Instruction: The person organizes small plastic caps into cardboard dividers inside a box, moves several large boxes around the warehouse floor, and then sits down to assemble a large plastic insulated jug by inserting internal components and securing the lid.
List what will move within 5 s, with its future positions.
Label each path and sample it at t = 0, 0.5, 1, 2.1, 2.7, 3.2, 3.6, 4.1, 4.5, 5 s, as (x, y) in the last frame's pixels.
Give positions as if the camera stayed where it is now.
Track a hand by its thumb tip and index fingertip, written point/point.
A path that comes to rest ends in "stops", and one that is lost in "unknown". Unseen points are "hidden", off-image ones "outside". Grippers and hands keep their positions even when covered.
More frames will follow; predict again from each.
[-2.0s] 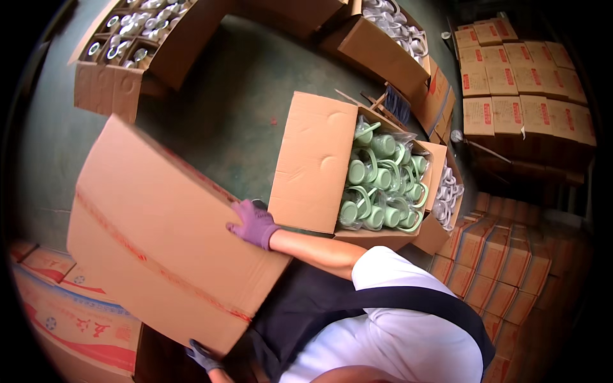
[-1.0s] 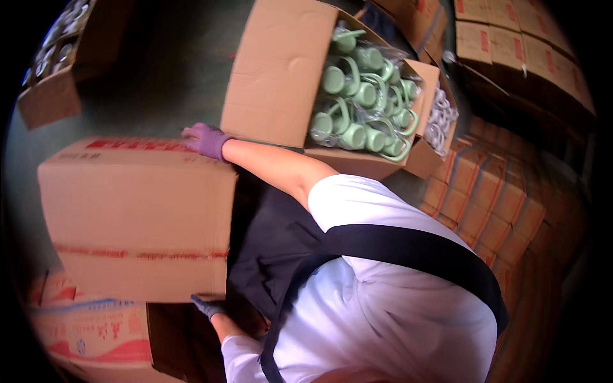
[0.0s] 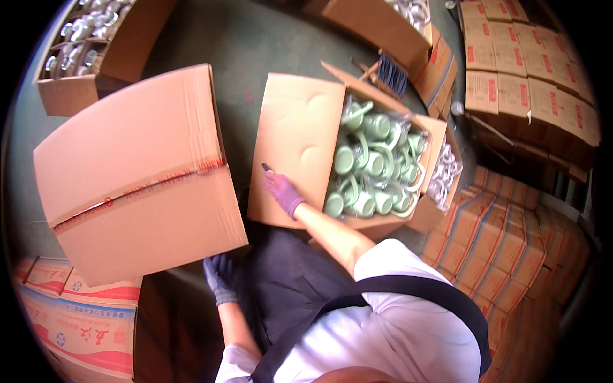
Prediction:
plain cardboard box with red tape: (139, 177) (143, 174) (147, 143) (195, 168) stops
small box-cutting knife: (266, 169) (219, 157) hidden hidden (40, 304) (42, 315) (43, 315) (80, 375) (179, 378) outside
red and blue printed carton of glass liners: hidden hidden (94, 362) (108, 367) (110, 364) (102, 358) (101, 353) (111, 368) (114, 355) (110, 359)
left hand: (197, 261)/(204, 251) (162, 259)/(156, 252) (136, 267)/(134, 254) (167, 350)/(166, 335) (185, 369)/(185, 358) (191, 374)/(200, 363) (194, 372)/(204, 363) (181, 369)/(191, 360) (164, 368)/(178, 363) (161, 366)/(177, 359)
right hand: (260, 185)/(264, 177) (212, 156)/(239, 144) (265, 134)/(281, 125) unknown

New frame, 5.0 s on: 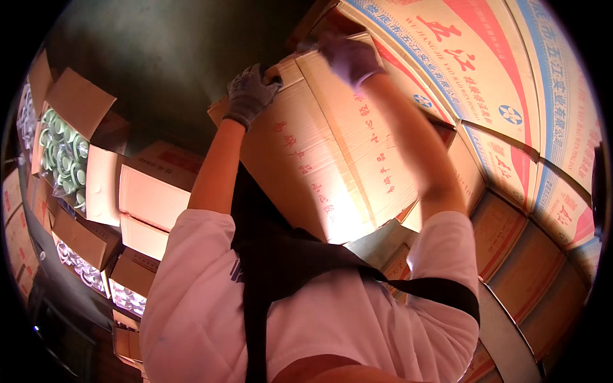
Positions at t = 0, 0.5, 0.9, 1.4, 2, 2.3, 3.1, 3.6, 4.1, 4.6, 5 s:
small box-cutting knife: (308, 45) (335, 185) (341, 238) (308, 165) (270, 250) (261, 301) hidden hidden (253, 298) (284, 289) (314, 320)
red and blue printed carton of glass liners: (326, 144) (329, 152) (304, 140) (302, 124) (303, 218) (313, 275) (315, 327) (298, 308) (303, 278) (311, 296) (324, 303)
left hand: (276, 85)/(257, 69) (271, 76)/(259, 66) (269, 31)/(260, 24) outside (364, 107)/(352, 83) (404, 205)/(403, 184) (375, 301)/(380, 290) (342, 273)/(343, 263) (344, 249)/(346, 239) (334, 306)/(331, 303) (341, 299)/(340, 294)
right hand: (324, 47)/(322, 41) (368, 207)/(364, 199) (335, 239)/(334, 239) (299, 176)/(299, 171) (266, 249)/(265, 246) (259, 294)/(259, 291) (262, 323)/(257, 316) (251, 317)/(248, 313) (258, 298)/(253, 294) (278, 292)/(277, 287) (312, 321)/(311, 318)

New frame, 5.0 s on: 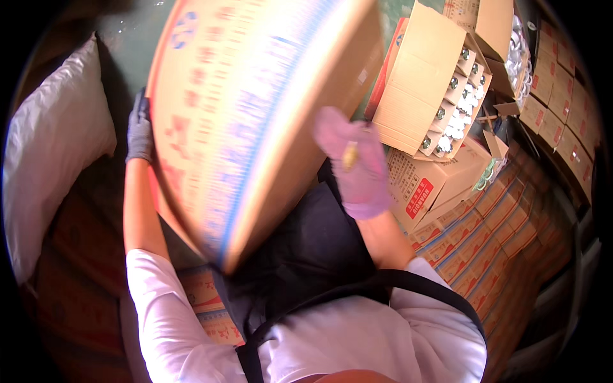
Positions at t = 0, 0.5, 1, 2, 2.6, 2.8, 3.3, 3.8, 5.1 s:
small box-cutting knife: (351, 153) (340, 107) (434, 80) outside (378, 80) (350, 160) (338, 172) (354, 143) hidden
red and blue printed carton of glass liners: (259, 124) (247, 105) (369, 81) (416, 67) (405, 121) (405, 121) (405, 121) (405, 121) (463, 120)
left hand: (145, 99)/(144, 92) (111, 138)/(119, 132) (234, 78)/(245, 82) (311, 50)/(283, 28) (325, 43)/(292, 17) (325, 39)/(293, 10) (314, 30)/(274, 4) (322, 98)/(341, 75) (377, 114)/(366, 112)
right hand: (350, 140)/(344, 133) (341, 111)/(340, 112) (431, 84)/(427, 82) outside (379, 88)/(380, 91) (347, 165)/(351, 168) (331, 172)/(329, 175) (352, 150)/(351, 152) (454, 138)/(457, 136)

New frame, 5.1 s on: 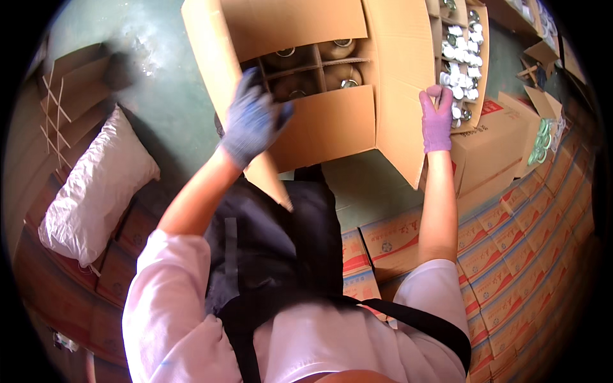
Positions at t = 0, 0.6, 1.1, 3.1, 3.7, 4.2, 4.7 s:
small box-cutting knife: hidden hidden (389, 90) (422, 155) (373, 212) hidden hidden
red and blue printed carton of glass liners: (311, 81) (253, 90) (245, 97) (335, 101) (345, 92) (295, 80) (344, 82)
left hand: (281, 111)/(268, 114) (182, 151)/(182, 142) (236, 111)/(218, 100) (196, 132)/(191, 123) (226, 46)/(256, 17) outside (167, 31)/(166, 16)
right hand: (423, 95)/(430, 91) (406, 93)/(414, 90) (367, 100)/(378, 94) (408, 152)/(405, 145) (372, 216)/(379, 211) (319, 151)/(315, 143) (327, 206)/(333, 202)

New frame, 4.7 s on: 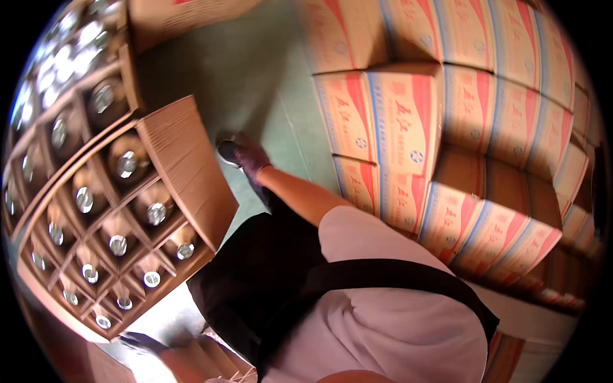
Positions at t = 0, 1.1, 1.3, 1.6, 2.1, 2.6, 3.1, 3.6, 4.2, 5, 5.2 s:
small white plastic cap: hidden hidden hidden hidden hidden (59, 131) (63, 136) (69, 133) (66, 137) (63, 143) (63, 143)
small white plastic cap: hidden hidden hidden hidden hidden (51, 89) (38, 134) (32, 177) stops
left hand: (126, 329)/(119, 330) (241, 244)/(236, 245) (245, 228)/(241, 229) (155, 148)/(132, 167) (63, 99)/(45, 105) (63, 122)/(55, 144) (69, 131)/(52, 147) (80, 138)/(60, 153) (62, 127)/(62, 139) (47, 98)/(37, 124) (42, 95)/(36, 119)
right hand: (245, 147)/(242, 136) (281, 87)/(282, 58) (182, 79)/(161, 46) (82, 73)/(47, 70) (74, 77)/(56, 91) (64, 87)/(48, 85) (49, 184)/(33, 198) (33, 136)/(17, 147) unknown

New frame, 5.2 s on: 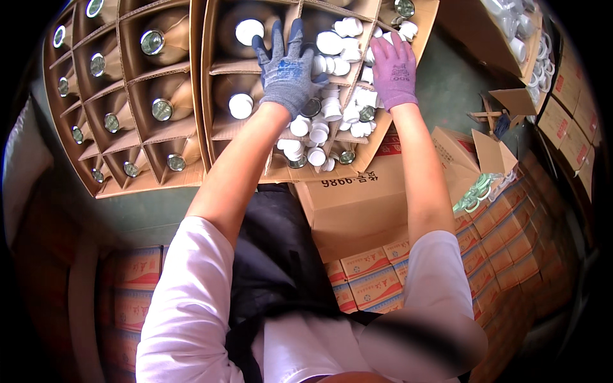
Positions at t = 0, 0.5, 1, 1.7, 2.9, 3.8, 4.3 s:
small white plastic cap: (389, 39) outside outside outside hidden hidden hidden
small white plastic cap: hidden hidden hidden (410, 10) (401, 32) hidden hidden
small white plastic cap: hidden hidden hidden hidden hidden (366, 144) (340, 154)
left hand: (322, 78)/(310, 51) (328, 71)/(316, 52) outside outside outside (345, 18)/outside (317, 78)/(308, 42)
right hand: (374, 62)/(373, 40) outside (325, 16)/outside (402, 16)/(423, 4) (404, 33)/(416, 18) (366, 150)/(375, 139) (334, 156)/(343, 144)

